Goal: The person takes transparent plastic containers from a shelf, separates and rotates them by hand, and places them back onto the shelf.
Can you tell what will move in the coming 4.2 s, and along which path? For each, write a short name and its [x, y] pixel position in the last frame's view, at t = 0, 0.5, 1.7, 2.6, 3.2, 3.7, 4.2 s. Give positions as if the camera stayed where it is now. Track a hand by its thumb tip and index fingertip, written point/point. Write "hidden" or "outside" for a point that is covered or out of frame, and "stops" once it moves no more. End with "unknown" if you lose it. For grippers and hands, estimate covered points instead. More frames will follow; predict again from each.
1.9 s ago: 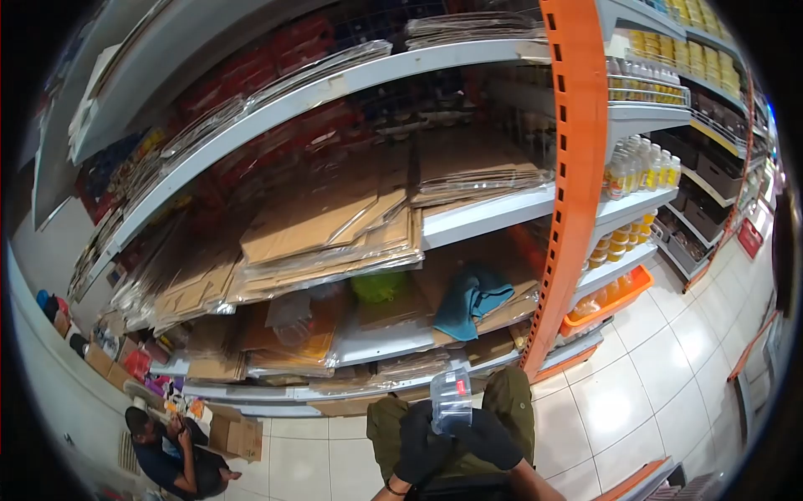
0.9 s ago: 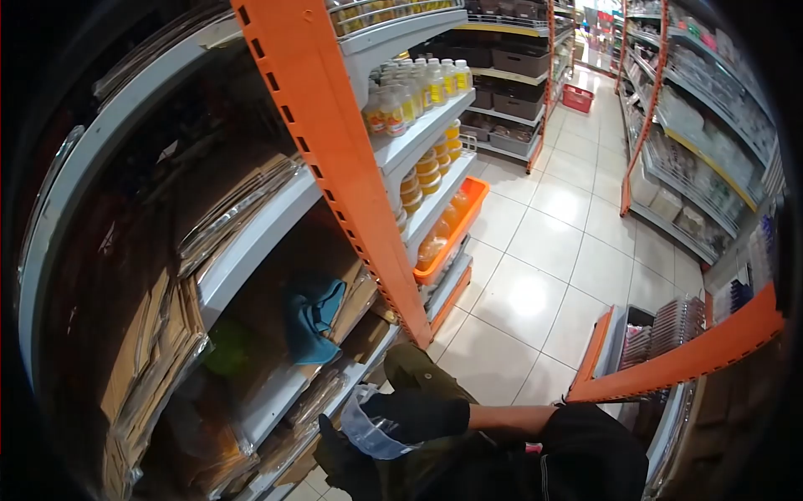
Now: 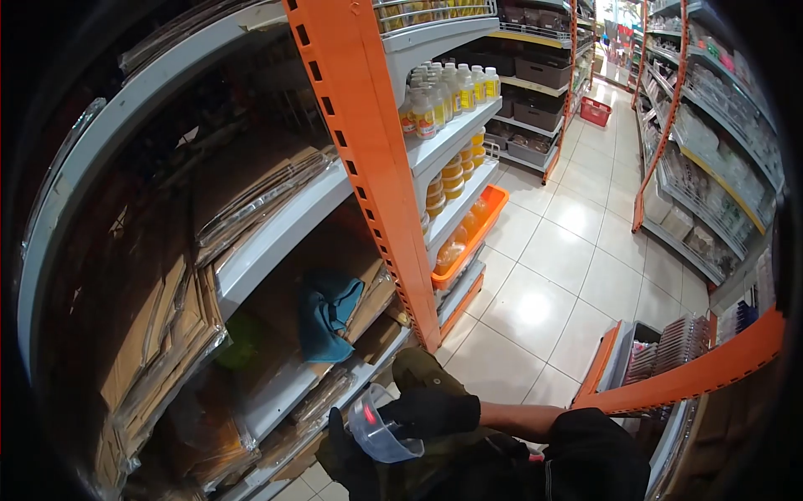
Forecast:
clear plastic jelly mold: [380, 426] [394, 425] [386, 416] [392, 414] [388, 425] [382, 427] [382, 430]
left hand: [355, 429]/[328, 415] [358, 450]/[342, 416] [325, 473]/[338, 412] [328, 471]/[341, 412] [321, 475]/[335, 414] [318, 467]/[337, 415] [312, 469]/[323, 416]
right hand: [397, 432]/[386, 418] [406, 436]/[394, 416] [406, 425]/[387, 398] [410, 419]/[390, 404] [409, 413]/[403, 403] [410, 403]/[397, 401] [401, 423]/[392, 408]

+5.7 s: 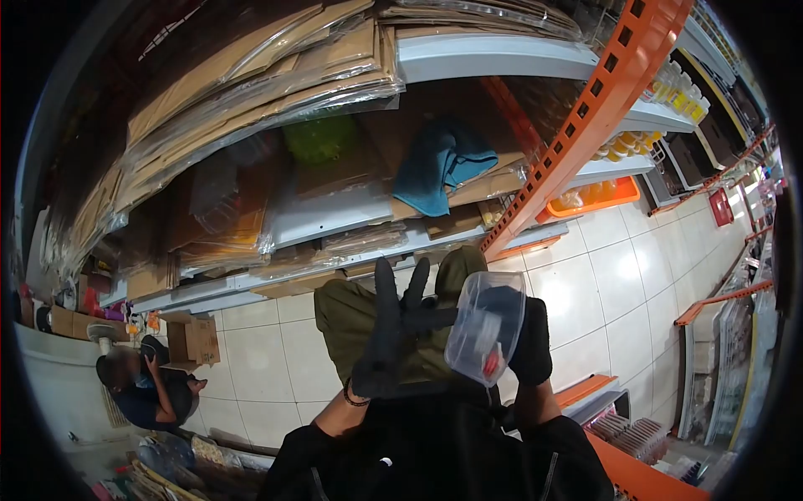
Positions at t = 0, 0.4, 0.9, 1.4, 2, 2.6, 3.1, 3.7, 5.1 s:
clear plastic jelly mold: [486, 326] [470, 312] [441, 315] [456, 324] [442, 330] [432, 370] [450, 314] [457, 327] [262, 156]
left hand: [359, 389]/[387, 260] [354, 379]/[382, 261] [367, 289]/[392, 260] [380, 369]/[370, 278] [397, 349]/[374, 299] [358, 427]/[349, 328] [331, 379]/[328, 283] [371, 352]/[373, 276] [244, 174]/[228, 140]
right hand: [483, 336]/[494, 301] [474, 338]/[477, 312] [474, 315]/[470, 320] [470, 323]/[470, 310] [465, 328]/[461, 322] [443, 379]/[449, 341] [483, 318]/[484, 308] [467, 324]/[468, 308] [439, 318]/[441, 315]

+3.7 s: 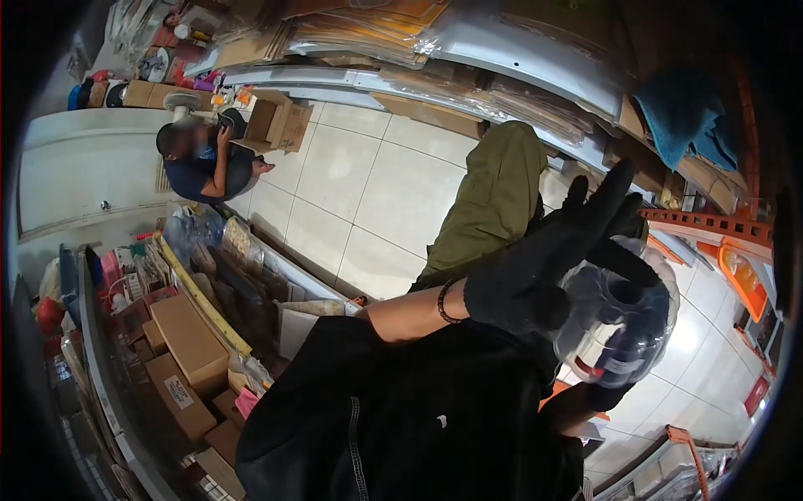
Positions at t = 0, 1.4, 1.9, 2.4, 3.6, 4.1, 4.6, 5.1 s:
clear plastic jelly mold: [615, 313] outside outside hidden hidden hidden hidden hidden
clear plastic jelly mold: outside outside outside outside [591, 299] [606, 308] [609, 303] [618, 284]
left hand: [554, 311]/[613, 191] outside outside outside [569, 269]/[605, 239] [583, 296]/[624, 258] [550, 301]/[610, 257] [549, 243]/[613, 234]
right hand: [622, 315]/[633, 297] [615, 294]/[617, 289] [566, 313]/[580, 300] [561, 322]/[573, 312] [652, 359]/[650, 365] [655, 374]/[657, 375] [655, 366]/[662, 357] [658, 386]/[687, 359]

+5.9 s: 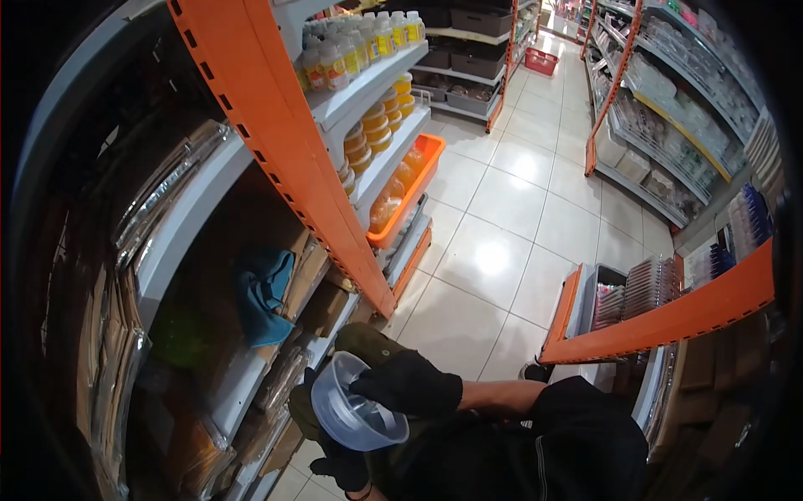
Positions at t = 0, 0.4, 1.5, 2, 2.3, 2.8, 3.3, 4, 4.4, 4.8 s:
clear plastic jelly mold: [356, 403] [346, 399] [332, 402] [334, 408] [336, 403] [335, 409] [339, 399] [325, 399] [331, 409] [320, 409]
left hand: [303, 468]/[322, 412] [298, 442]/[315, 392] [312, 422]/[311, 399] [319, 415]/[308, 397] [314, 411]/[299, 394] [339, 437]/[301, 404] [327, 419]/[310, 396] [295, 425]/[299, 395] [289, 453]/[312, 406] [267, 461]/[270, 393]
right hand: [371, 394]/[355, 387] [362, 393]/[350, 383] [348, 407]/[322, 389] [348, 421]/[332, 399] [352, 411]/[341, 397] [351, 413]/[341, 399] [355, 416]/[342, 400] [335, 410]/[320, 400] [322, 393]/[329, 391] [318, 387]/[325, 387]

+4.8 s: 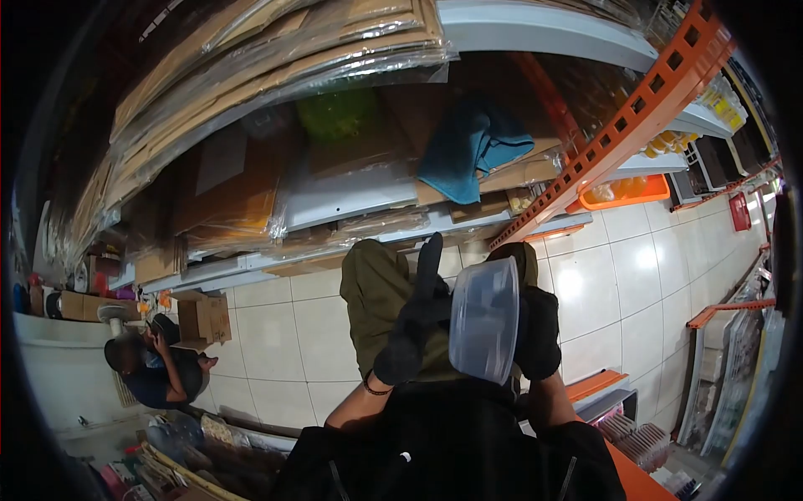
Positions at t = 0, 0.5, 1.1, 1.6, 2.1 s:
clear plastic jelly mold: [484, 319] [446, 312] [443, 304] [430, 307] [418, 324]
left hand: [393, 339]/[439, 254] [386, 334]/[412, 279] [345, 326]/[401, 279] [395, 328]/[406, 283] [365, 340]/[393, 262]
right hand: [510, 300]/[506, 302] [497, 313]/[493, 308] [489, 316]/[488, 307] [437, 339]/[429, 318] [447, 307]/[452, 318]

